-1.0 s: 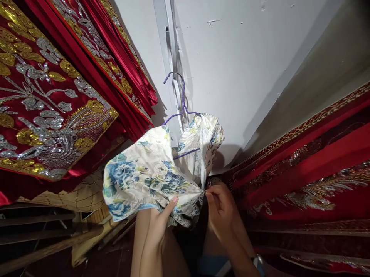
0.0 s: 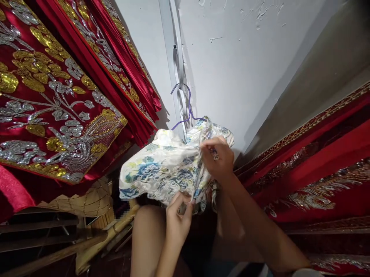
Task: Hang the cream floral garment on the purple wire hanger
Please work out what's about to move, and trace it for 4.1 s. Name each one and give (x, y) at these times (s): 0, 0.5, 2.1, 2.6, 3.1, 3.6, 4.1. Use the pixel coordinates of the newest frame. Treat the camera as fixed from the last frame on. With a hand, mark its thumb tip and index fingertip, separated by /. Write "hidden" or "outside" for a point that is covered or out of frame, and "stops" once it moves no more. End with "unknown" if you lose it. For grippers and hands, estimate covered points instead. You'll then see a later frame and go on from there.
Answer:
cream floral garment: (173, 169) (182, 159) (208, 178) (206, 207) (196, 200) (176, 188) (177, 179)
left hand: (192, 200)/(191, 209) (180, 172)/(180, 162) (183, 184)/(187, 184) (201, 195)/(205, 194) (183, 218)/(172, 216) (139, 182)/(136, 186) (157, 146)/(160, 138)
right hand: (204, 147)/(201, 153) (196, 140)/(194, 146) (229, 189)/(231, 194) (207, 182)/(188, 198) (210, 180)/(208, 178) (198, 148)/(195, 146) (205, 163)/(208, 169)

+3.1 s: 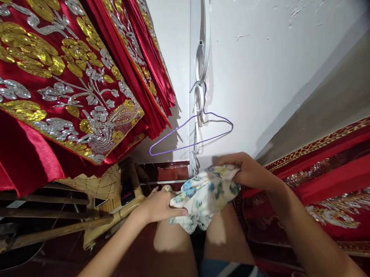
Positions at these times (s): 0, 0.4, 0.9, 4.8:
cream floral garment: (203, 196) (183, 182) (187, 173) (182, 168)
left hand: (188, 212)/(176, 208) (149, 172)/(145, 175) (171, 138)/(174, 131) (190, 196)/(186, 188)
right hand: (220, 178)/(218, 176) (209, 146)/(205, 144) (215, 161)/(218, 167) (213, 190)/(210, 191)

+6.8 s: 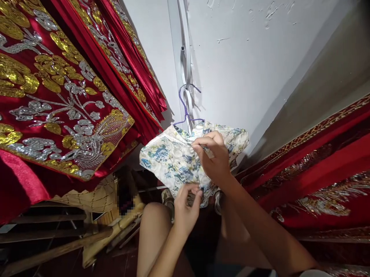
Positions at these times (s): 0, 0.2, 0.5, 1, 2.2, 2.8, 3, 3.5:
cream floral garment: (186, 160) (193, 161) (193, 155) (190, 162) (208, 207) (185, 184) (190, 182) (187, 189)
left hand: (198, 191)/(199, 189) (187, 151)/(189, 141) (189, 139)/(189, 141) (144, 176)/(145, 172) (184, 213)/(180, 220) (146, 174)/(146, 181) (154, 172)/(148, 184) (150, 158)/(153, 162)
right hand: (197, 144)/(192, 146) (201, 147)/(197, 150) (198, 153)/(194, 155) (195, 188)/(193, 194) (208, 181)/(211, 187) (209, 158)/(216, 164) (215, 160)/(218, 166) (212, 168)/(217, 171)

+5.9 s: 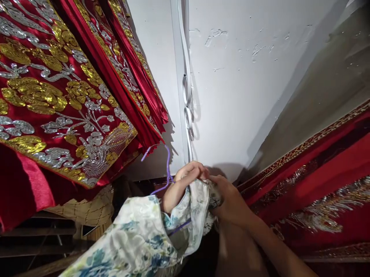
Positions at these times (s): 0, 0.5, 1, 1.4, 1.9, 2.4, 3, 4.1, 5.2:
cream floral garment: (153, 235) (181, 171) (176, 178) (174, 179) (177, 180) (187, 170) (191, 171) (201, 179) (197, 213)
purple wire hanger: (168, 185) (198, 128) (195, 137) stops
left hand: (201, 165)/(204, 172) (156, 193)/(167, 183) (191, 207)/(184, 193) (195, 210)/(186, 197) (171, 210)/(153, 208) (203, 208)/(204, 208) (195, 205)/(194, 206) (162, 190)/(165, 193) (185, 215)/(170, 222)
right hand: (213, 204)/(205, 179) (226, 161)/(233, 145) (210, 202)/(211, 203) (202, 203)/(201, 205) (202, 208)/(206, 219) (207, 196)/(210, 206) (195, 155)/(195, 160) (217, 195)/(221, 204) (208, 187)/(204, 183)

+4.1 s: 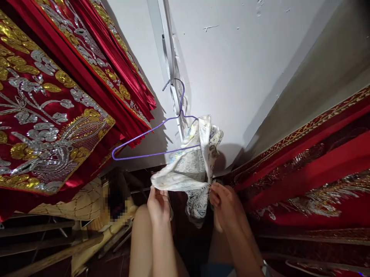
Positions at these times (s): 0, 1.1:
cream floral garment: (194, 169) (187, 208)
left hand: (154, 182)/(157, 185) (176, 209)/(161, 216)
right hand: (210, 185)/(214, 194) (199, 180)/(194, 176)

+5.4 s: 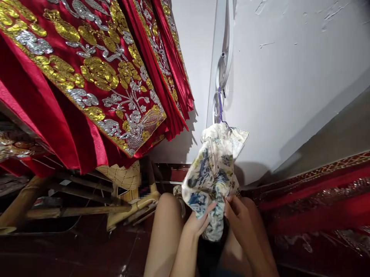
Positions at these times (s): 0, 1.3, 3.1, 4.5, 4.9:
cream floral garment: (213, 175) (205, 161) (207, 152) (207, 206) (229, 190)
left hand: (209, 191)/(212, 191) (207, 196)/(208, 202) (156, 147)/(158, 151) (201, 173)/(205, 175) (195, 200)/(189, 204)
right hand: (222, 199)/(227, 211) (216, 159)/(228, 168) (225, 174)/(230, 186) (204, 188)/(203, 193) (247, 152)/(242, 151)

